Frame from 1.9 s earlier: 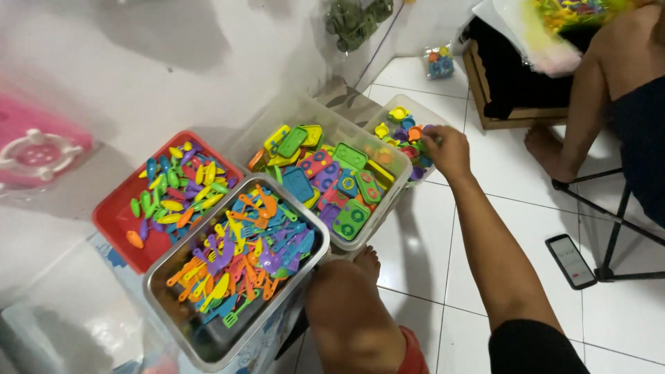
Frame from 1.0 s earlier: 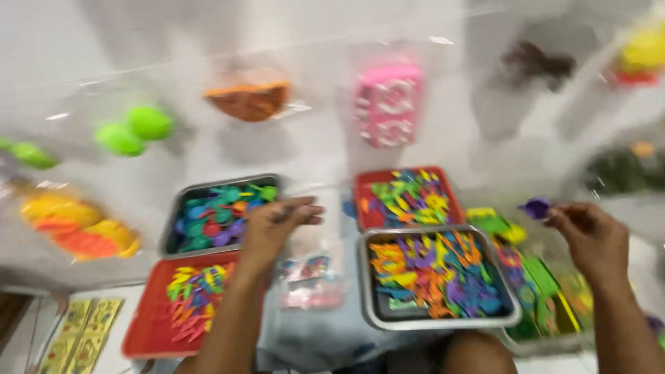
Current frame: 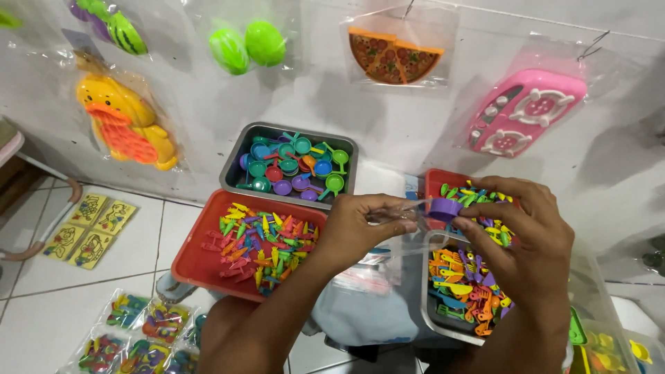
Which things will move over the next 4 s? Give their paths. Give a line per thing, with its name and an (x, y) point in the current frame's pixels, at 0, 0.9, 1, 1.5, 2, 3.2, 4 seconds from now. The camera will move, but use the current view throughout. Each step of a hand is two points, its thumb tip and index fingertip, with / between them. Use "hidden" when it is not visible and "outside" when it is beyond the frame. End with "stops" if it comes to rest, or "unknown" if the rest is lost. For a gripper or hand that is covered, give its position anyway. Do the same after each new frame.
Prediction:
small purple toy pot: (444, 210) (436, 219) (435, 221) (413, 205) (405, 202) (410, 189) (415, 202)
clear plastic bag of toy kitchen pieces: (393, 237) (407, 238) (406, 239) (403, 226) (389, 219) (398, 229) (397, 236)
left hand: (410, 230)/(411, 207) (415, 237)/(417, 214) (418, 241)/(418, 219) (406, 220)/(410, 194) (411, 226)/(404, 177) (406, 222)/(411, 213) (410, 228)/(411, 220)
right hand: (458, 226)/(466, 213) (448, 236)/(455, 222) (450, 237)/(455, 223) (438, 223)/(479, 174) (410, 220)/(415, 196) (442, 193)/(443, 189) (441, 192)/(438, 187)

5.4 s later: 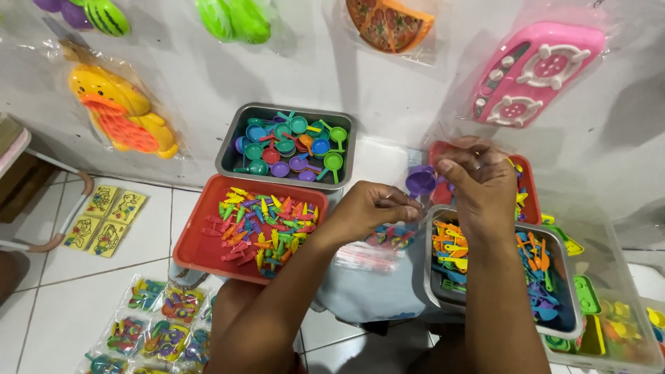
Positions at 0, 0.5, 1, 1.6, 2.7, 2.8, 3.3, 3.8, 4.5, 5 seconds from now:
small purple toy pot: (420, 181) (422, 180) (416, 187) (409, 187) (404, 186) (401, 187) (408, 183) (404, 184) (384, 170) (382, 178)
clear plastic bag of toy kitchen pieces: (405, 210) (406, 208) (406, 210) (409, 206) (401, 208) (403, 205) (404, 202) (400, 202) (388, 183) (385, 195)
left hand: (415, 214)/(416, 204) (415, 211)/(417, 199) (417, 218)/(415, 202) (407, 210)/(414, 190) (410, 208)/(409, 183) (410, 211)/(408, 182) (413, 197)/(417, 185) (413, 201)/(412, 174) (396, 170)/(392, 155) (400, 184)/(398, 168)
right hand: (444, 165)/(460, 143) (433, 170)/(441, 160) (435, 166)/(448, 152) (426, 175)/(425, 173) (437, 164)/(429, 157) (426, 176)/(425, 165) (431, 169)/(431, 161) (417, 183)/(421, 174) (398, 196)/(403, 174) (386, 204)/(390, 181)

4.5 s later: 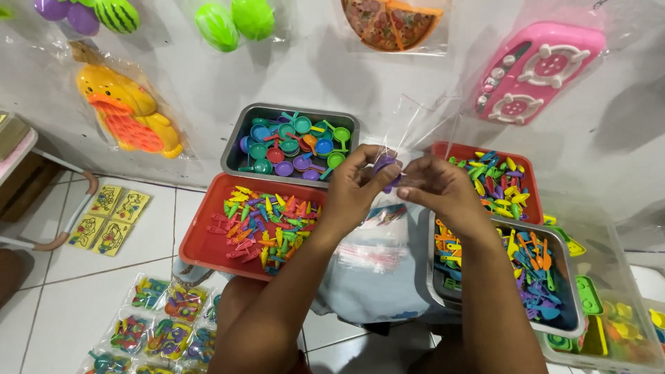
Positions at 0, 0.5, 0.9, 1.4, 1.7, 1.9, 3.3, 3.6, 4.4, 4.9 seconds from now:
small purple toy pot: (387, 169) (385, 177) (384, 185) (400, 170) (412, 184) (418, 182) (411, 184) (408, 187) (413, 191) (418, 194)
clear plastic bag of toy kitchen pieces: (391, 182) (387, 194) (389, 193) (400, 189) (409, 200) (412, 201) (408, 202) (409, 202) (414, 205) (416, 209)
left hand: (398, 169)/(395, 154) (402, 182)/(400, 167) (398, 175)/(398, 163) (406, 210)/(404, 155) (406, 213)/(409, 189) (412, 215)/(414, 191) (407, 210)/(410, 182) (411, 210)/(413, 185) (407, 229)/(415, 192) (407, 234)/(418, 191)
right hand: (400, 195)/(405, 173) (389, 203)/(393, 180) (389, 204)/(388, 181) (407, 181)/(410, 167) (431, 172)/(431, 166) (440, 163)/(438, 163) (428, 180)/(438, 170) (424, 180)/(431, 177) (426, 177)/(429, 174) (423, 183)/(433, 176)

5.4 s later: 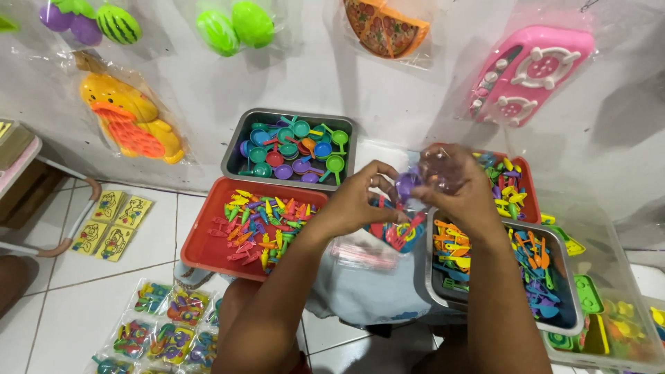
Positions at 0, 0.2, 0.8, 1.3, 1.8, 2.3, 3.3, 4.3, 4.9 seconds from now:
small purple toy pot: (407, 185) (403, 183) (399, 180) (410, 183) (401, 191) (398, 193) hidden (156, 152) (165, 150)
clear plastic bag of toy kitchen pieces: (407, 206) (405, 204) (406, 202) (408, 203) (410, 202) (404, 206) (159, 165) (184, 166) (194, 162)
left hand: (401, 221)/(400, 178) (400, 218)/(396, 174) (405, 215)/(397, 170) (404, 217)/(405, 179) (403, 218)/(405, 179) (405, 201)/(410, 184) (124, 147)/(123, 143) (159, 148)/(163, 137) (170, 145)/(173, 134)
right hand: (408, 193)/(426, 157) (403, 194)/(419, 156) (400, 195)/(414, 172) (425, 177)/(434, 156) (422, 182)/(424, 170) (451, 160)/(443, 147) (357, 203)/(354, 190) (316, 168)/(321, 165) (321, 162)/(319, 146)

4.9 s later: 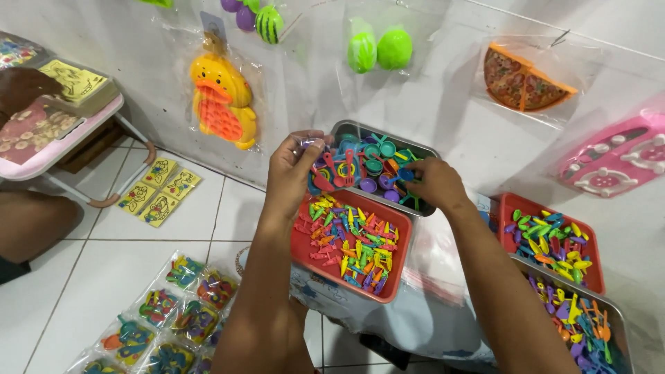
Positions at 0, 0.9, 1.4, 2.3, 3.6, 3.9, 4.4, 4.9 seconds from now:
small purple toy pot: (310, 145) (312, 144) (308, 149) (471, 217) hidden hidden hidden hidden
clear plastic bag of toy kitchen pieces: (330, 163) (332, 163) (329, 167) (479, 235) (519, 245) (527, 248) (517, 247) (522, 250)
teal toy frying pan: (387, 149) (387, 149) (385, 158) (558, 230) (567, 247) (586, 240) (540, 238) (536, 245)
left hand: (318, 143)/(318, 134) (321, 142)/(322, 133) (319, 146)/(320, 138) (486, 223)/(492, 209) (528, 232)/(536, 231) (531, 240)/(534, 235) (525, 233)/(529, 232) (531, 246)/(532, 229)
right hand: (408, 187)/(407, 172) (401, 163)/(406, 154) (392, 155)/(393, 150) (568, 224)/(596, 204) (582, 250)/(592, 242) (610, 249)/(624, 242) (562, 249)/(569, 238) (580, 238)/(559, 235)

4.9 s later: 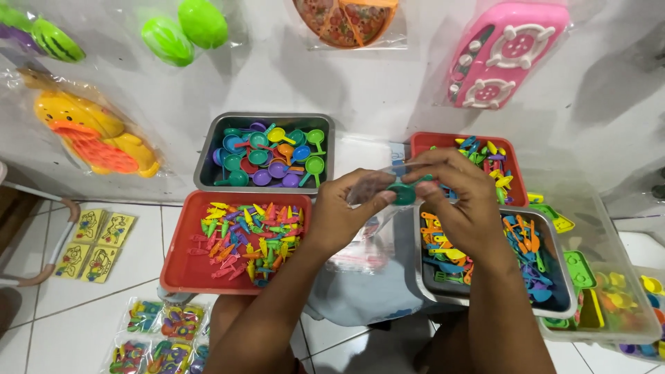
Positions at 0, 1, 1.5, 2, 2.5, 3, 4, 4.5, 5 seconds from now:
teal toy frying pan: (402, 193) (392, 190) (388, 188) (390, 185) (376, 180) (389, 185) (387, 183) (382, 183) (381, 187)
left hand: (392, 198)/(390, 179) (385, 191)/(379, 170) (381, 190)/(376, 176) (392, 205)/(385, 169) (379, 185)/(367, 157) (392, 200)/(385, 177) (388, 191)/(389, 182) (388, 192)/(385, 181) (387, 194)/(387, 189)
right hand: (417, 179)/(405, 180) (402, 180)/(410, 171) (391, 192)/(398, 164) (413, 170)/(419, 159) (413, 176)/(411, 173) (418, 181)/(420, 172) (430, 169)/(426, 160) (416, 179)/(419, 175) (425, 166)/(429, 156)

